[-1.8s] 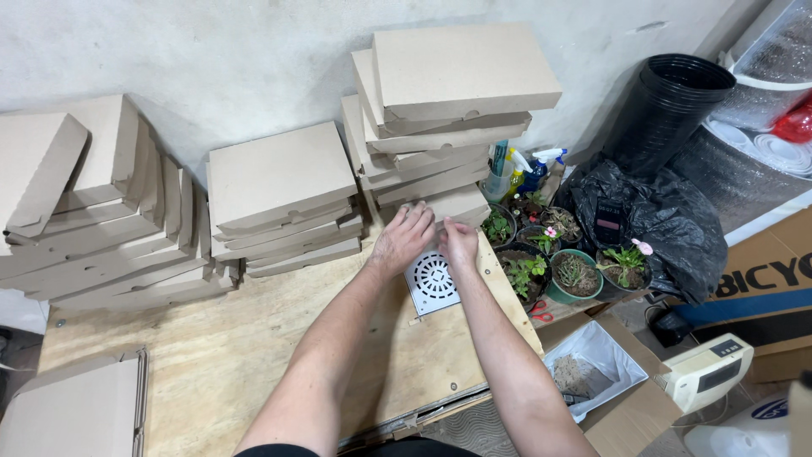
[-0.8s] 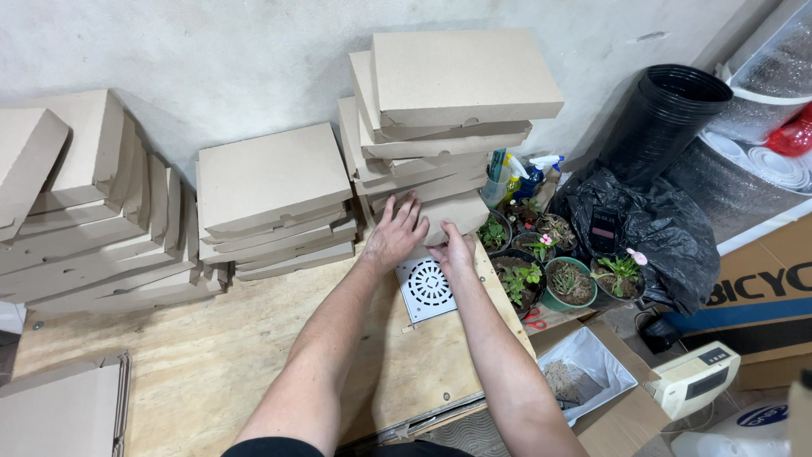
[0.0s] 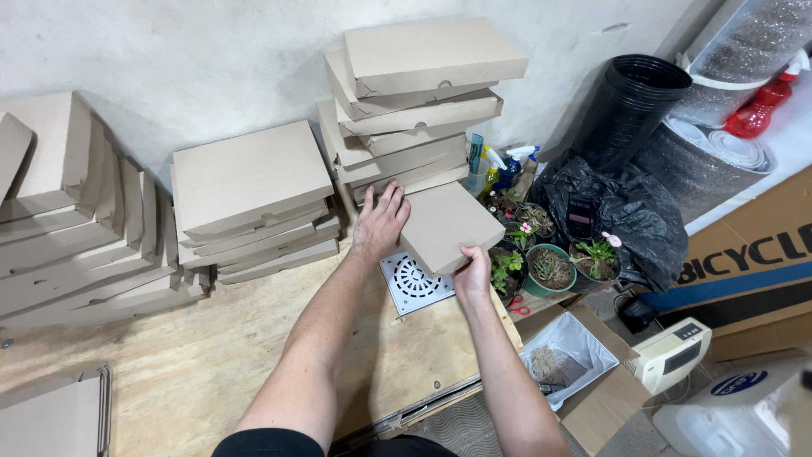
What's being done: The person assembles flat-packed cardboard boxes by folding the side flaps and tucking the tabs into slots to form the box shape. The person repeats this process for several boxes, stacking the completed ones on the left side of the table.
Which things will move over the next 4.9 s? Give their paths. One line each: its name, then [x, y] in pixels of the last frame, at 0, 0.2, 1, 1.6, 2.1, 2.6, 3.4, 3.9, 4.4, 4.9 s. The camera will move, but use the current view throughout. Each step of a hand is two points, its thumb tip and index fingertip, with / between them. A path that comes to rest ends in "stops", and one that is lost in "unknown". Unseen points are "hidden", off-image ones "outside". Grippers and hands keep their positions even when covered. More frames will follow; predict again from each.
cardboard box lid: [449, 225] [461, 238] [462, 273] [303, 350] [284, 377] [292, 374] [299, 386] [300, 378] [299, 364] [313, 377]
left hand: [397, 244]/[406, 202] [397, 240]/[404, 204] [397, 282]/[398, 249] [270, 397]/[240, 372] [269, 427]/[234, 408] [261, 421]/[230, 404] [267, 411]/[246, 421] [241, 404]/[245, 393] [236, 382]/[235, 372] [241, 391]/[224, 359]
right hand: [462, 244]/[470, 240] [488, 255]/[492, 250] [517, 299]/[512, 286] [364, 336]/[385, 321] [344, 366]/[369, 338] [350, 362]/[363, 334] [355, 368]/[371, 336] [357, 360]/[366, 338] [375, 335]/[375, 327] [374, 353]/[379, 331]

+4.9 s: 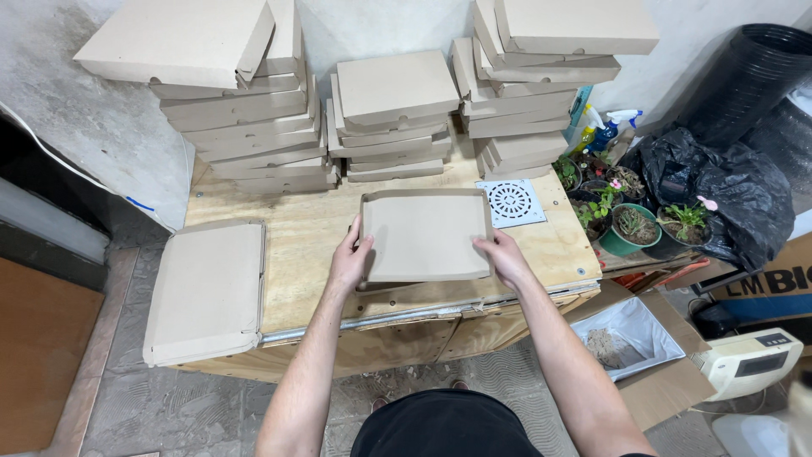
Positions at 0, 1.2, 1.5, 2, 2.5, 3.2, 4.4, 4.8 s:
cardboard box lid: [426, 235] [537, 229] [543, 221] stops
cardboard box bottom tray: [400, 286] [411, 249] [411, 250] [414, 263] [430, 306] stops
left hand: [370, 236]/[359, 213] [390, 279]/[378, 268] [390, 279]/[378, 269] [356, 267]/[341, 254] [376, 273]/[369, 261] [382, 274]/[377, 259] [375, 277]/[368, 260] [370, 280]/[366, 266]
right hand: [470, 239]/[474, 227] [508, 261]/[509, 260] [505, 248]/[512, 238] [471, 234]/[462, 226] [418, 251]/[416, 250] [396, 271]/[384, 255] [396, 271]/[386, 259] [406, 271]/[400, 248]

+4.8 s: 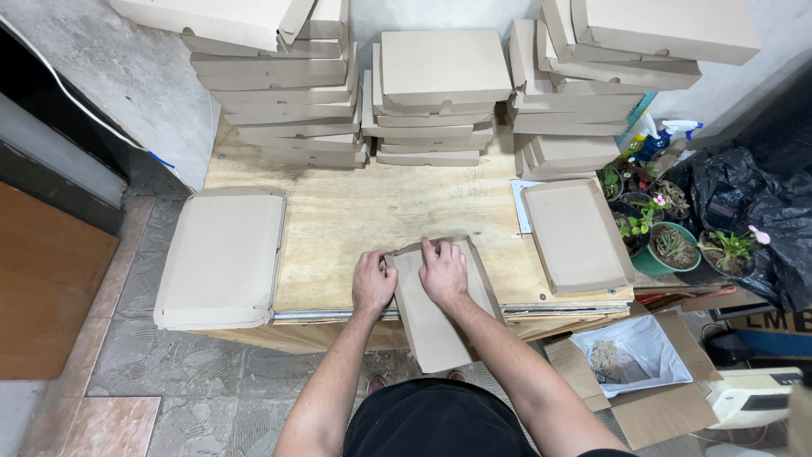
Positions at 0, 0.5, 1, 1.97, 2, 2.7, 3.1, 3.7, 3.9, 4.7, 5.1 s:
cardboard box bottom tray: [444, 303] [464, 272] [455, 271] [459, 272] [459, 272] [459, 272] [460, 272] [454, 273] [456, 275] [451, 283] [452, 284]
left hand: [389, 268]/[386, 253] [397, 262]/[390, 275] [389, 260]/[386, 242] [394, 260]/[391, 242] [394, 260]/[391, 242] [398, 261]/[393, 241] [396, 261]/[391, 241] [388, 264]/[380, 244] [388, 267]/[383, 255] [385, 253]/[385, 257] [391, 255]/[383, 246]
right hand: [426, 264]/[423, 240] [412, 272]/[401, 256] [405, 279]/[404, 269] [402, 275]/[399, 243] [402, 275]/[399, 243] [403, 274]/[398, 243] [401, 274]/[397, 246] [411, 262]/[422, 233] [427, 253]/[438, 226] [402, 275]/[399, 270] [412, 264]/[409, 239]

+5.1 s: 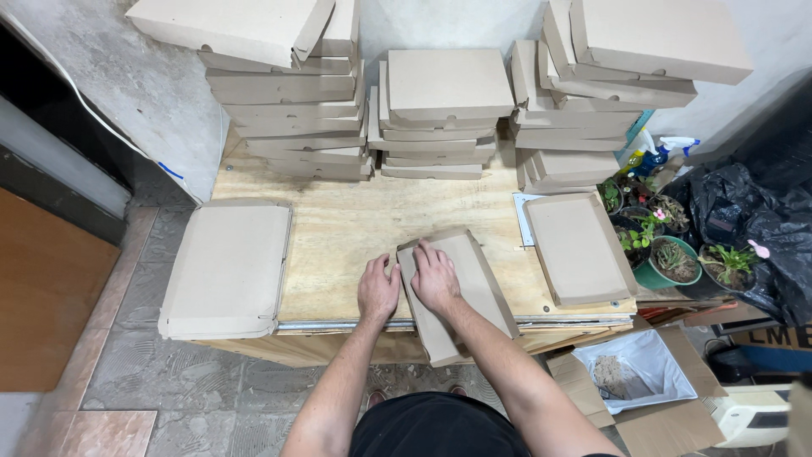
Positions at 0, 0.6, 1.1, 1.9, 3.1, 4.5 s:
cardboard box bottom tray: [457, 294] [459, 294] [458, 294] [458, 295] [455, 295] [440, 281]
left hand: [396, 265]/[388, 256] [407, 262]/[402, 244] [407, 262]/[401, 244] [410, 262]/[405, 244] [405, 262]/[393, 249] [379, 274]/[378, 245]
right hand: [417, 274]/[415, 249] [416, 272]/[409, 240] [416, 270]/[412, 243] [415, 268]/[410, 243] [413, 274]/[403, 247] [384, 272]/[383, 248]

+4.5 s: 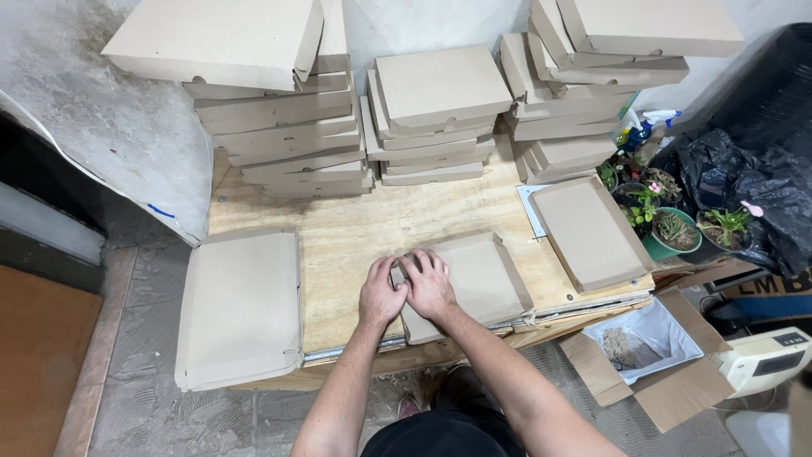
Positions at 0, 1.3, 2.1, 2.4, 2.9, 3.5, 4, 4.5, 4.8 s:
cardboard box bottom tray: [463, 284] [457, 288] [445, 308] [439, 294] [458, 262] [441, 235] [412, 255] stops
left hand: [401, 286]/[394, 257] [401, 273]/[406, 274] [397, 277]/[396, 260] [388, 273]/[385, 256] [404, 254]/[400, 251] [398, 244]/[374, 224] [373, 284]/[352, 250] [375, 290]/[366, 268] [382, 290]/[362, 267]
right hand: [406, 283]/[400, 259] [436, 271]/[446, 250] [416, 281]/[422, 263] [456, 270]/[460, 254] [492, 224]/[491, 220] [457, 257]/[447, 245] [471, 274]/[462, 263] [469, 284]/[457, 273] [478, 292]/[460, 274]

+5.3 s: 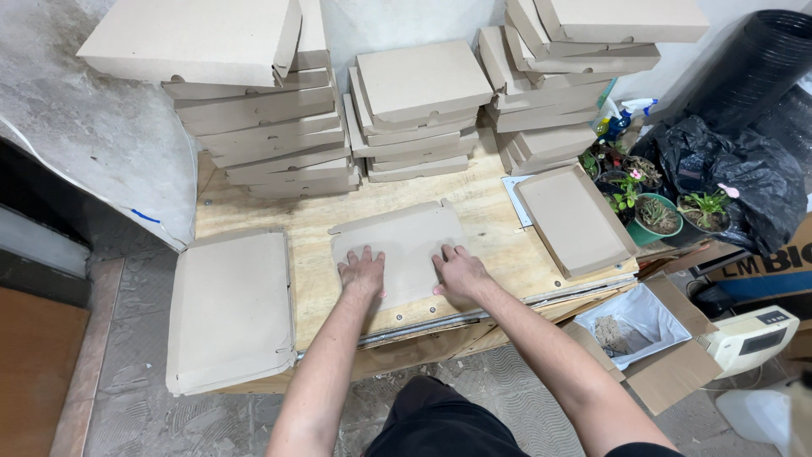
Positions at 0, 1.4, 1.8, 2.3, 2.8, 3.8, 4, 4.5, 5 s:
cardboard box bottom tray: [398, 254] [397, 246] [399, 252] [405, 250] [415, 248] [246, 288] [234, 303] stops
left hand: [380, 293]/[382, 253] [390, 256]/[410, 224] [401, 263]/[422, 248] [407, 284]/[412, 281] [389, 243]/[371, 221] [197, 302]/[191, 306] [184, 317]/[171, 324] [185, 318]/[170, 318] [202, 318]/[174, 312]
right hand: [435, 291]/[434, 260] [438, 289]/[419, 229] [431, 287]/[447, 236] [462, 250]/[461, 241] [471, 223]/[466, 212] [288, 294]/[300, 281] [275, 303]/[285, 286] [267, 310]/[288, 293] [268, 313]/[283, 294]

